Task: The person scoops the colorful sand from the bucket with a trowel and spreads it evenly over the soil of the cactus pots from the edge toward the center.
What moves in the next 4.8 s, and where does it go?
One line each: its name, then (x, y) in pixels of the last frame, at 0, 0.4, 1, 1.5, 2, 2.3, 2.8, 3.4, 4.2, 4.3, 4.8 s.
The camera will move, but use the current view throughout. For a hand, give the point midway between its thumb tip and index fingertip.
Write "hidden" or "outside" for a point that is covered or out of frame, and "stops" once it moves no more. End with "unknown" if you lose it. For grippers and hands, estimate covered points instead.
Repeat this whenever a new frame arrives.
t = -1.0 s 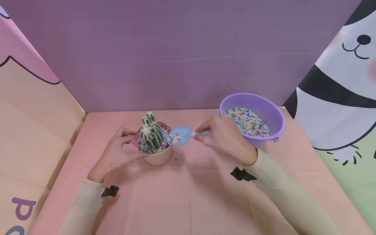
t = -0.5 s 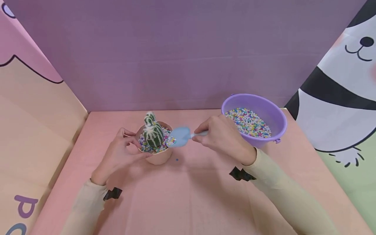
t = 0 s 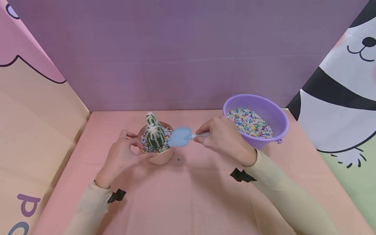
light blue plastic trowel: (189, 136) (190, 138) (193, 136) (198, 134) (203, 127) (209, 124) (219, 119) (230, 118) (250, 118) (252, 120) (252, 123)
left hand: (158, 152) (157, 152) (154, 143) (152, 122) (153, 113) (162, 112) (184, 120) (213, 129) (223, 124) (225, 124) (236, 124)
right hand: (202, 136) (204, 137) (207, 137) (212, 135) (219, 130) (225, 127) (235, 123) (245, 123) (262, 123) stops

